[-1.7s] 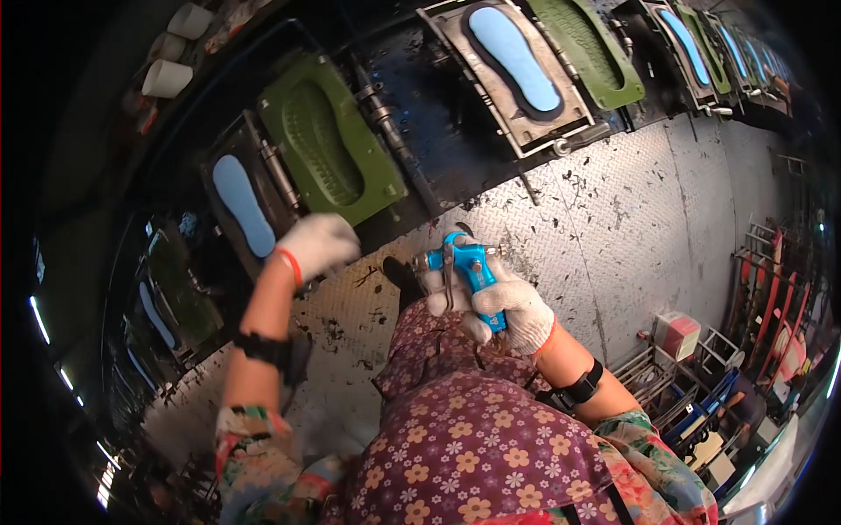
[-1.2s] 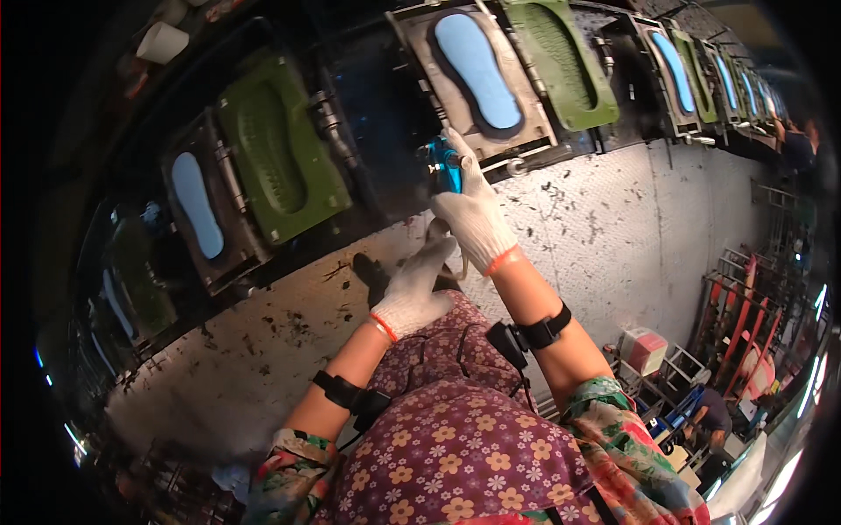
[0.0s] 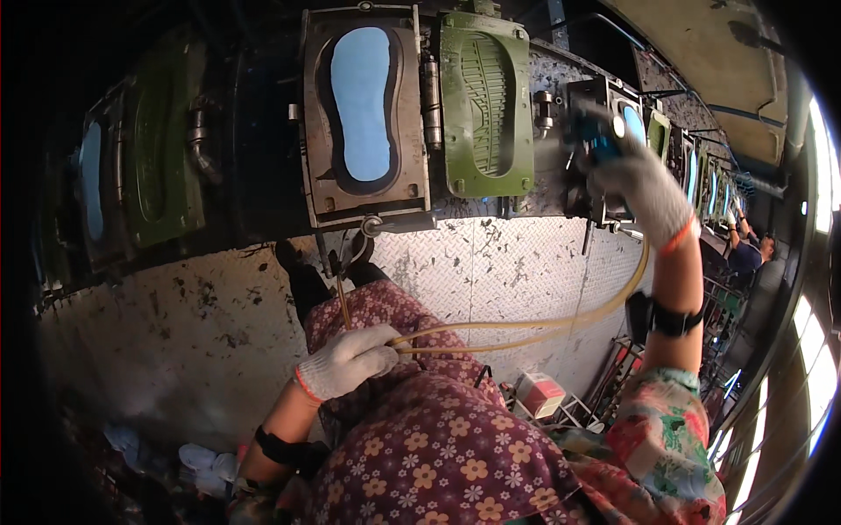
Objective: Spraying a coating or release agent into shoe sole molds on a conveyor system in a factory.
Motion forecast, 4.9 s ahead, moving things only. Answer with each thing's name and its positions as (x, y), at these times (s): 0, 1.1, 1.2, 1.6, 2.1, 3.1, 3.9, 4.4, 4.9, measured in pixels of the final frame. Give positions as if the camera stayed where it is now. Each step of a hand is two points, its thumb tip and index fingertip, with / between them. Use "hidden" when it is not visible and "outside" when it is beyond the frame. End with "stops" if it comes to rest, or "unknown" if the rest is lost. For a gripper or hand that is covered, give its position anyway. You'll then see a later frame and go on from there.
blue spray gun: (594, 135) (577, 303) (589, 306) (616, 216) (690, 218) (705, 195) (700, 279) (710, 287) (736, 311)
yellow twin hose: (532, 332) (565, 366) (572, 367) (582, 297) (660, 298) (695, 285) (699, 307) hidden hidden
left hand: (391, 353)/(402, 354) (416, 99)/(407, 90) (419, 121)/(410, 115) (560, 301)/(551, 271) (616, 327)/(609, 325) (648, 306)/(646, 308) (644, 156)/(636, 145) (651, 175)/(643, 157) (645, 182)/(636, 173)
right hand: (598, 174)/(580, 115) (591, 335)/(555, 273) (603, 340)/(570, 278) (612, 241)/(620, 205) (689, 237)/(693, 203) (709, 207)/(705, 180) (708, 291)/(690, 263) (714, 300)/(704, 276) (736, 325)/(735, 294)

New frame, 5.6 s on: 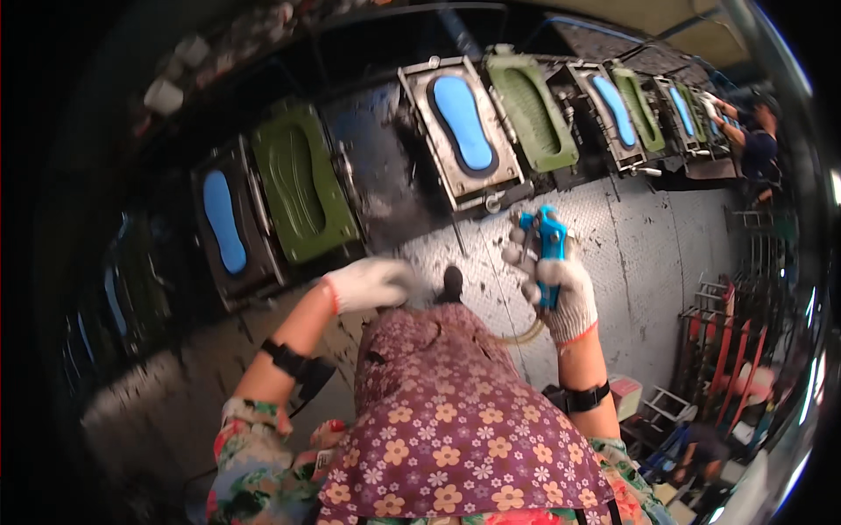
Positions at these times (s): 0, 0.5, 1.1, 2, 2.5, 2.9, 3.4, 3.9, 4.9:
blue spray gun: (548, 243) (558, 91) (607, 115) (625, 208) (658, 205) (683, 200) (688, 166) (700, 149) (717, 119)
yellow twin hose: (515, 337) (578, 214) (627, 219) (619, 249) (644, 240) (672, 231) (685, 229) (687, 148) (717, 164)
left hand: (400, 287)/(412, 272) (556, 290)/(560, 289) (547, 265)/(548, 264) (498, 109)/(484, 104) (597, 190)/(585, 186) (575, 146)/(550, 144) (657, 244)/(655, 259) (673, 196)/(674, 200) (676, 185)/(670, 177)
right hand: (544, 264)/(541, 205) (563, 117)/(552, 75) (620, 135)/(594, 104) (639, 222)/(610, 195) (670, 218)/(640, 196) (694, 211)/(668, 189) (692, 179)/(685, 152) (669, 67)/(661, 52) (722, 127)/(710, 112)

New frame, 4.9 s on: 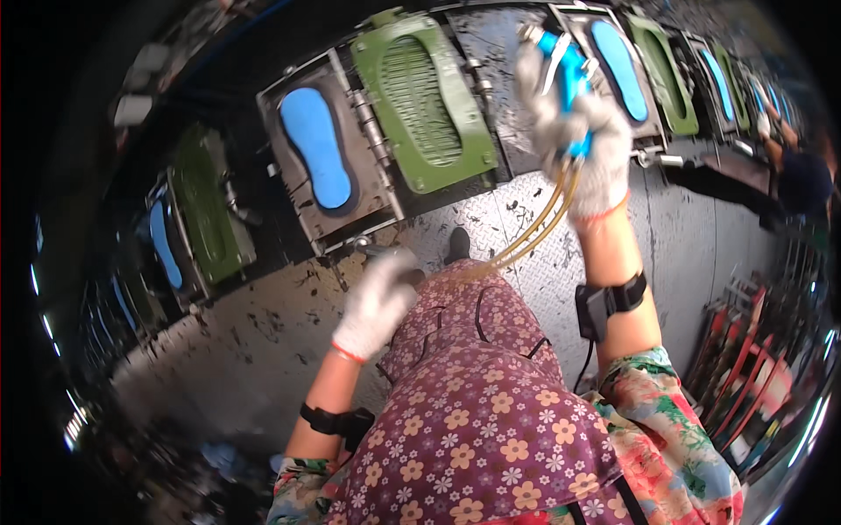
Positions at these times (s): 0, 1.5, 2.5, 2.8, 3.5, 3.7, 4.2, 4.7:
blue spray gun: (568, 76) (588, 227) (713, 132) (696, 113) (717, 80) (732, 129) (752, 96) (743, 195)
yellow twin hose: (526, 240) (579, 304) (691, 254) (687, 236) (733, 192) (736, 220) (741, 163) (746, 225)
left hand: (406, 282)/(410, 259) (503, 262)/(506, 251) (563, 298)/(558, 299) (602, 291)/(597, 293) (677, 235)/(678, 240) (668, 246)/(671, 247) (687, 212)/(688, 198) (633, 81)/(624, 72)
right hand: (589, 102)/(537, 59) (594, 261)/(560, 204) (716, 162)/(705, 106) (703, 141)/(691, 95) (727, 100)/(708, 73) (738, 144)/(720, 111) (756, 109)/(743, 83) (757, 209)/(725, 181)

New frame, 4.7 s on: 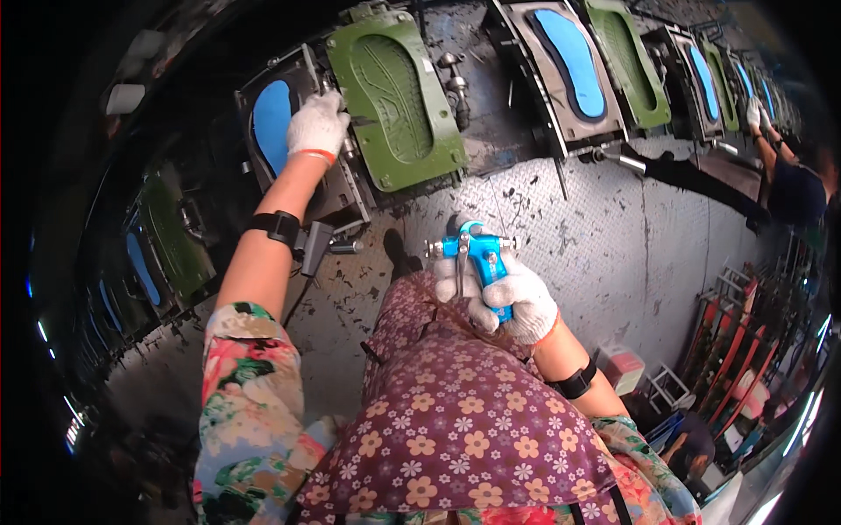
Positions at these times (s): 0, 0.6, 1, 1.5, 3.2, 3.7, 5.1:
blue spray gun: (482, 260) (532, 259) (582, 243) (655, 189) (733, 70) (714, 180) (394, 250)
yellow twin hose: (467, 323) (511, 321) (558, 308) (626, 279) (731, 148) hidden hidden
left hand: (343, 116)/(335, 108) (347, 122)/(348, 113) (464, 215)/(471, 194) (571, 295)/(595, 285) (641, 216)/(637, 201) (602, 57)/(588, 49) (441, 313)/(431, 280)
right hand: (496, 293)/(452, 236) (547, 294)/(509, 220) (598, 272)/(555, 214) (665, 216)/(644, 168) (741, 87)/(718, 56) (731, 195)/(692, 165) (366, 115)/(344, 82)

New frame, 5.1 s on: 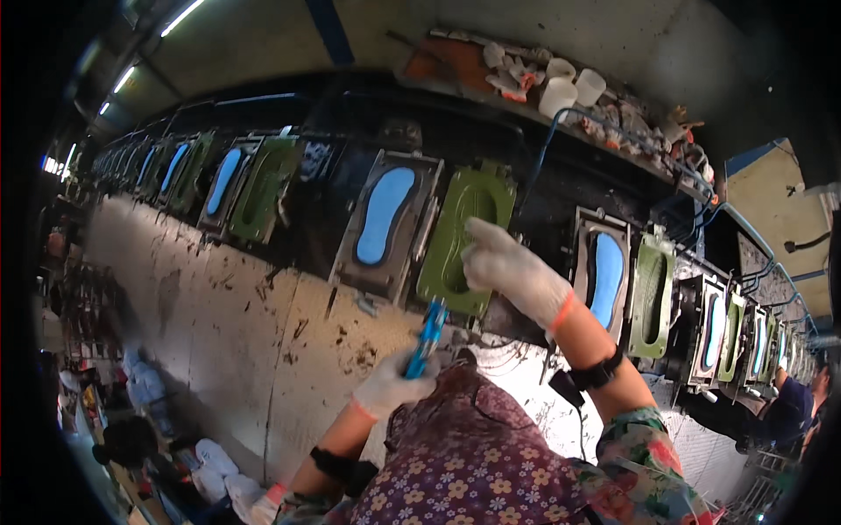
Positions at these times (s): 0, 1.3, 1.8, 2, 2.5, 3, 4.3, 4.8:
blue spray gun: (427, 337) (396, 350) (415, 362) (420, 371) (439, 372) (518, 412) (516, 423) (530, 410)
dark metal scraper: (405, 42) (464, 65) (457, 156) (445, 151) (587, 210) (647, 258) (639, 124) (677, 139)
left hand: (429, 390)/(435, 369) (383, 373)/(384, 369) (407, 387)/(405, 381) (416, 398)/(414, 390) (438, 406)/(440, 398) (524, 444)/(523, 435) (529, 449)/(525, 441) (549, 438)/(546, 431)
right hand: (470, 260)/(467, 228) (465, 61)/(471, 66) (471, 192)/(483, 185) (452, 197)/(459, 193) (585, 259)/(585, 250) (652, 277)/(653, 264) (631, 108)/(636, 116) (602, 234)/(587, 232)

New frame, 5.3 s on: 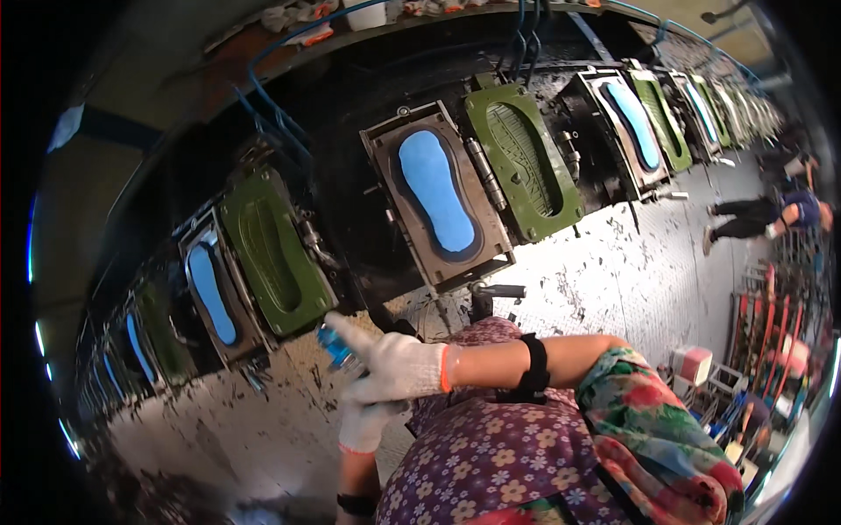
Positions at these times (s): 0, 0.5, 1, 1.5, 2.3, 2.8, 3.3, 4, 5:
blue spray gun: (336, 346) (608, 230) (535, 147) (549, 88) (720, 154) (723, 189) (722, 152) (716, 108) (748, 204)
yellow twin hose: hidden (579, 343) (578, 298) (609, 277) (707, 279) (722, 285) (711, 182) (731, 207) (758, 242)
left hand: (401, 398)/(393, 372) (536, 384)/(527, 382) (557, 375)/(553, 374) (537, 365)/(544, 358) (617, 330)/(618, 322) (654, 302)/(651, 298) (704, 244)/(701, 237) (696, 260)/(697, 259) (666, 172)/(658, 172)
right hand: (352, 393)/(339, 311) (604, 238)/(593, 189) (541, 180)/(542, 183) (555, 99)/(570, 113) (733, 154)/(708, 136) (723, 207)/(714, 174) (667, 63)/(647, 56) (718, 116)/(712, 102) (752, 214)/(741, 192)

